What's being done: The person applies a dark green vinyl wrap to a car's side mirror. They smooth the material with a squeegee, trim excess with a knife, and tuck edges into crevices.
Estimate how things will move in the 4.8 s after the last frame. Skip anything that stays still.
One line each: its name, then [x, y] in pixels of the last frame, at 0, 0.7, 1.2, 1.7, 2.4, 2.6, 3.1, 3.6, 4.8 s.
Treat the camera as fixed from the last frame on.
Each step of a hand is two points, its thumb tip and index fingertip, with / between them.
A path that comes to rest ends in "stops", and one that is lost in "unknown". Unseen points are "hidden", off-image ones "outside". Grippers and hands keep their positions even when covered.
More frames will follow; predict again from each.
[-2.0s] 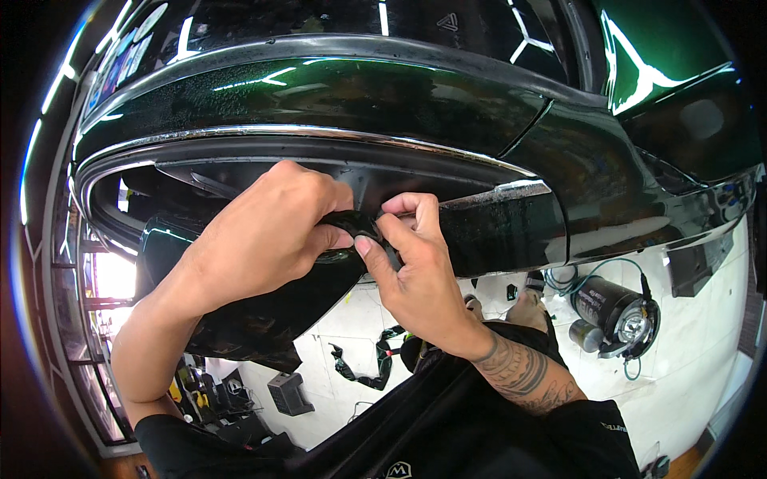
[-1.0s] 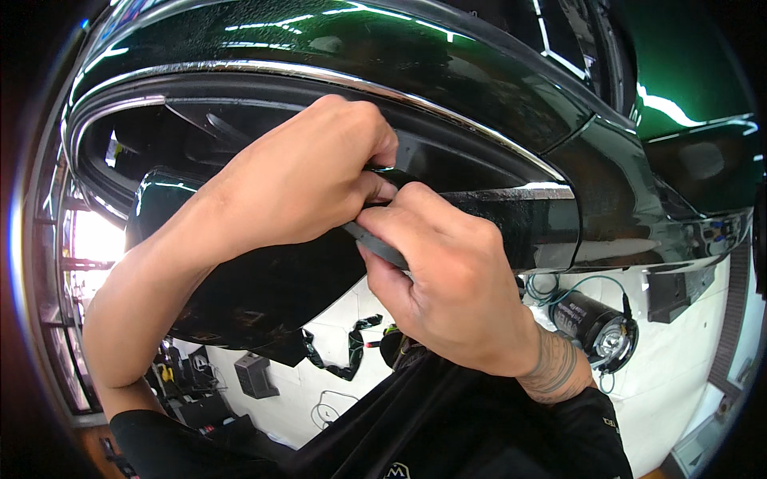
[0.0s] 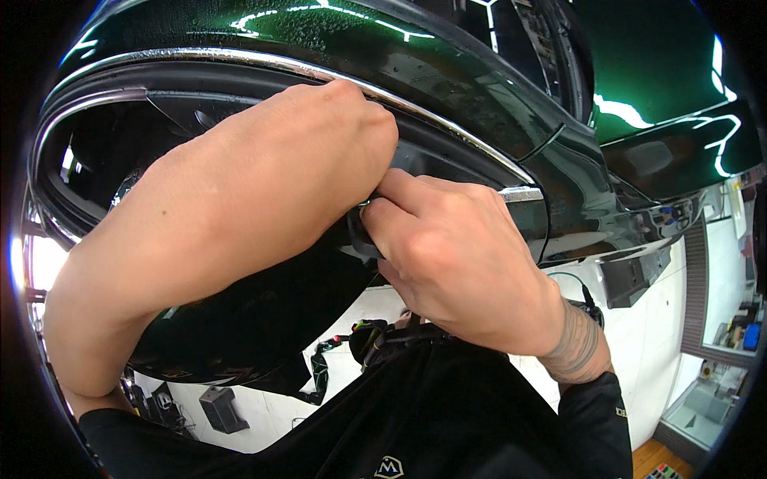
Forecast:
black squeegee: [361, 234] [434, 205] [484, 222] [433, 226] [450, 214] [432, 216] [446, 293] [412, 271] [386, 243]
dark green vinyl wrap sheet: [258, 305] [232, 291] [231, 261] [296, 280] [326, 272] [315, 277] [285, 301] [279, 294] [276, 283]
left hand: [314, 170]/[348, 137] [188, 375]/[146, 355] [144, 345]/[103, 328] [342, 211]/[330, 176] [367, 218]/[373, 191] [362, 215]/[376, 192] [355, 215]/[376, 203] [386, 187]/[389, 173] [362, 173]/[357, 159]
right hand: [393, 249]/[391, 233] [399, 219]/[413, 179] [457, 230]/[457, 181] [431, 240]/[414, 187] [411, 232]/[415, 179] [382, 251]/[400, 194] [427, 302]/[426, 269] [405, 271]/[409, 250] [421, 258]/[416, 240]

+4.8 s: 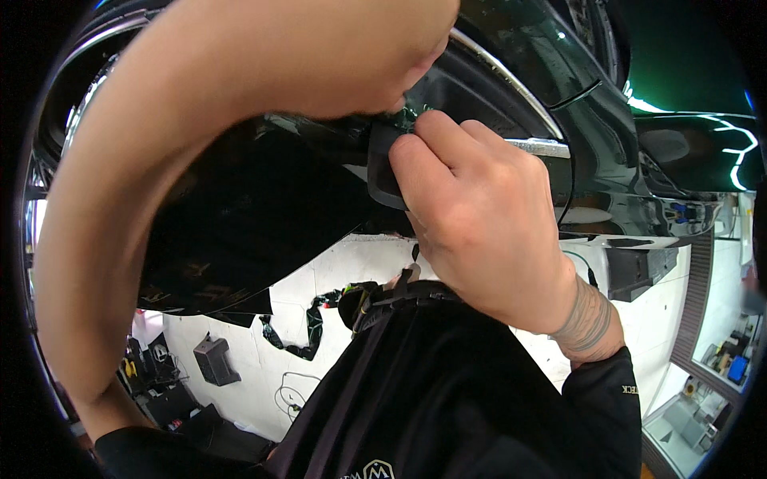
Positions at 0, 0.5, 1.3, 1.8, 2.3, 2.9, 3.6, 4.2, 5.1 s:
black squeegee: [383, 168] [403, 98] [377, 193] [416, 257] [405, 252] [407, 203] [386, 188] [422, 217] [593, 119]
dark green vinyl wrap sheet: [252, 204] [230, 246] [306, 183] [233, 134] [233, 133] [198, 101] [231, 122] [247, 106] [218, 115]
left hand: [362, 85]/[359, 70] [290, 112]/[311, 85] [315, 178]/[349, 139] [285, 203]/[338, 140] [278, 182]/[321, 125] [324, 200]/[360, 149] [314, 211]/[362, 150] [312, 191]/[356, 152] [306, 193]/[341, 142]
right hand: [424, 193]/[418, 166] [394, 132]/[412, 118] [428, 196]/[392, 155] [442, 264]/[410, 253] [426, 245]/[395, 229] [450, 200]/[411, 187] [374, 152]/[379, 160] [432, 203]/[423, 178] [594, 118]/[616, 84]

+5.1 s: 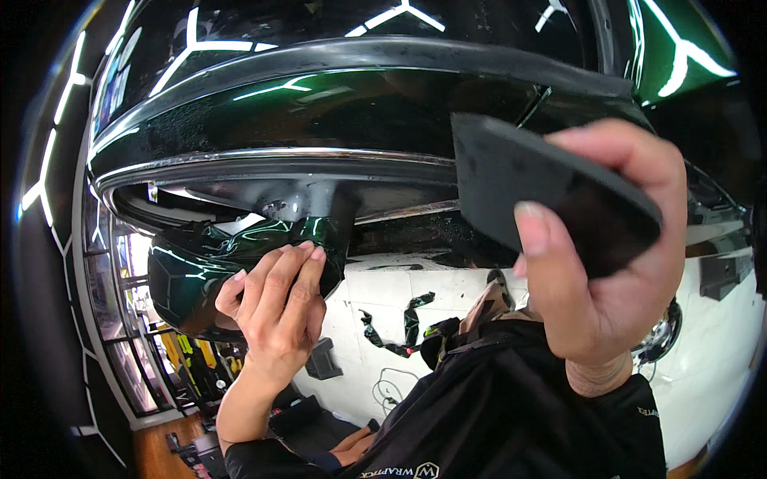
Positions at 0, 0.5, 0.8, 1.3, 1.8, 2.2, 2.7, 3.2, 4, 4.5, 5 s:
black squeegee: [551, 194] outside outside [552, 2] stops
slim silver utility knife: hidden hidden hidden hidden [407, 255] [382, 260] [379, 267] [371, 272] [370, 277] [375, 282] [379, 290]
dark green vinyl wrap sheet: [228, 263] [222, 267] [212, 267] [223, 273] [226, 273] [226, 269] [228, 266] [271, 314] [270, 287] [276, 290] [275, 292]
left hand: [306, 288]/[314, 255] [307, 270]/[315, 246] [297, 261]/[314, 239] [323, 297]/[349, 249] [314, 297]/[329, 251] [311, 300]/[335, 277] [311, 300]/[314, 307] [328, 226]/[343, 206] [354, 222]/[349, 217] [359, 221]/[353, 214] [365, 222]/[356, 213]
right hand: [521, 219]/[568, 140] outside outside outside [453, 288]/[441, 264] [422, 290]/[425, 274] [417, 301]/[422, 291] [408, 311]/[416, 309] [403, 320]/[406, 317] [403, 329]/[411, 329] [404, 340]/[414, 350]

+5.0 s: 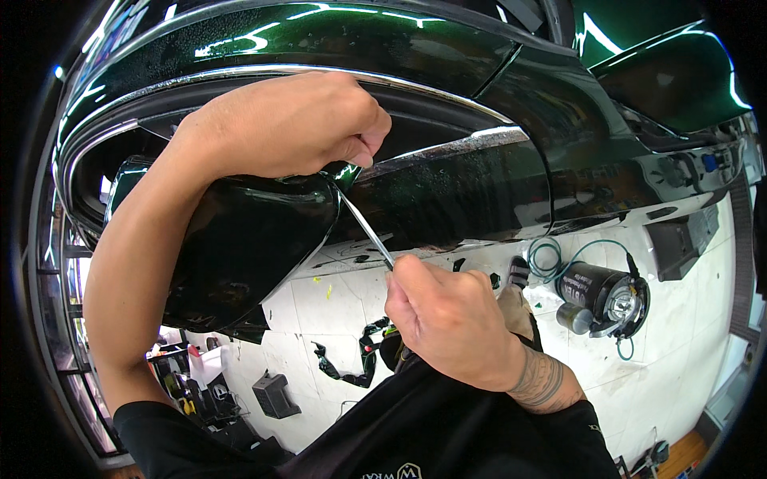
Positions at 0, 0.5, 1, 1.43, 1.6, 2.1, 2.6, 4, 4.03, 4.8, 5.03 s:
black squeegee: [523, 12] [523, 12] [523, 12] [523, 12] [523, 12] [523, 12] outside [383, 206] [370, 208] [353, 224] [376, 227]
slim silver utility knife: [368, 230] [484, 176] [310, 177] outside [451, 273] hidden hidden hidden hidden hidden hidden
dark green vinyl wrap sheet: [252, 237] [225, 251] [178, 232] [181, 227] [181, 223] [188, 225] [188, 227] [198, 211] [196, 209] [200, 197] [196, 212]
left hand: [357, 157]/[348, 150] [300, 133]/[299, 104] [295, 239]/[295, 185] [295, 234]/[293, 190] [306, 217]/[295, 184] [320, 221]/[292, 199] [295, 241]/[285, 196] [306, 241]/[292, 194] [308, 238]/[290, 195] [289, 253]/[283, 188] [248, 238]/[260, 191]
right hand: [396, 289]/[410, 294] [478, 224]/[469, 214] [347, 159]/[364, 161] [530, 80]/[532, 91] [466, 271]/[483, 255] unknown

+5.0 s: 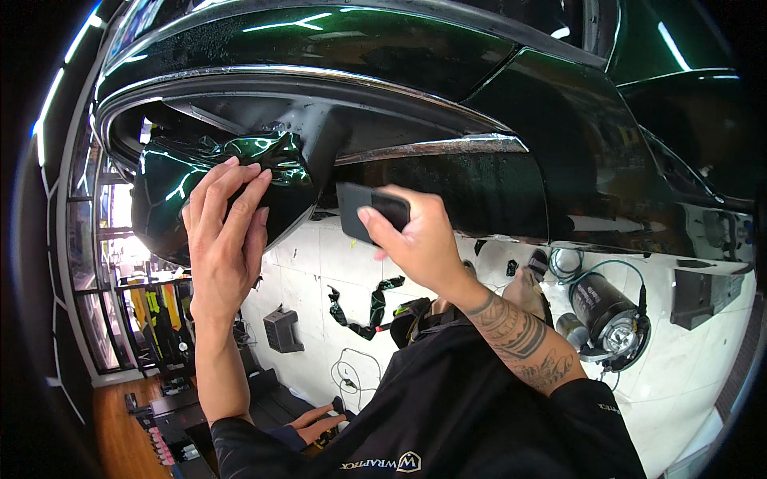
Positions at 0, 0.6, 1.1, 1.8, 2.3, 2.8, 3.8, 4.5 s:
black squeegee: [372, 214] [336, 190] [330, 176] [301, 234] [279, 216] [343, 126] [320, 190] [276, 204]
dark green vinyl wrap sheet: [210, 192] [225, 199] [202, 187] [194, 159] [183, 168] [180, 165] [192, 166] [189, 172]
left hand: [254, 211]/[266, 175] [284, 153]/[260, 145] [272, 153]/[265, 149] [255, 140]/[259, 136] [250, 129]/[238, 137] [129, 238]/[128, 224] [225, 144]/[228, 141] [250, 138]/[235, 137]
right hand: [354, 213]/[356, 212] [322, 201]/[311, 176] [313, 185]/[302, 156] [288, 233]/[256, 196] [266, 211]/[232, 175] [285, 132]/[268, 89] [298, 204]/[272, 137] [272, 200]/[240, 157]

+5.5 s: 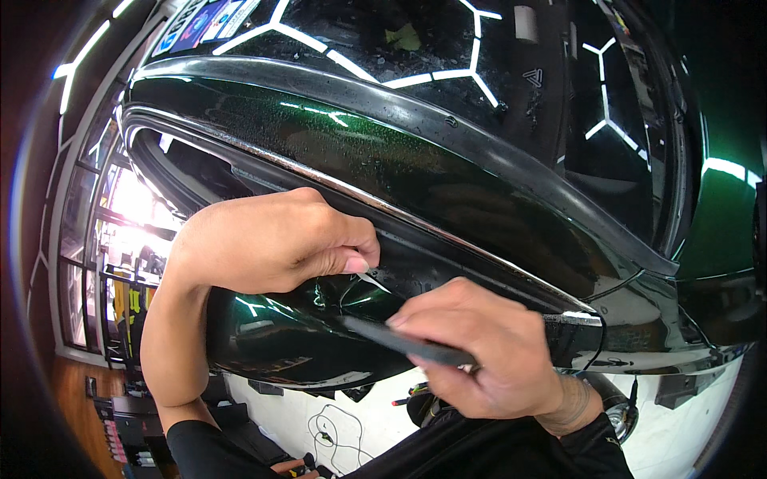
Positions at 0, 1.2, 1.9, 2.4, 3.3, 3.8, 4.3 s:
black squeegee: [407, 342] [303, 356] hidden hidden [492, 283] [547, 299] hidden
dark green vinyl wrap sheet: [306, 326] hidden [299, 289] [327, 340] [298, 332] [284, 320] [284, 320]
left hand: [365, 270]/[361, 263] [425, 424]/[200, 133] [360, 374]/[368, 354] [353, 336]/[364, 329] [320, 320]/[336, 307] [195, 304]/[241, 236] [192, 347]/[173, 334]
right hand: [415, 349]/[399, 318] [364, 372]/[272, 281] [388, 290]/[395, 292] [415, 290]/[408, 280] [518, 300]/[517, 288] [573, 325]/[557, 317] outside

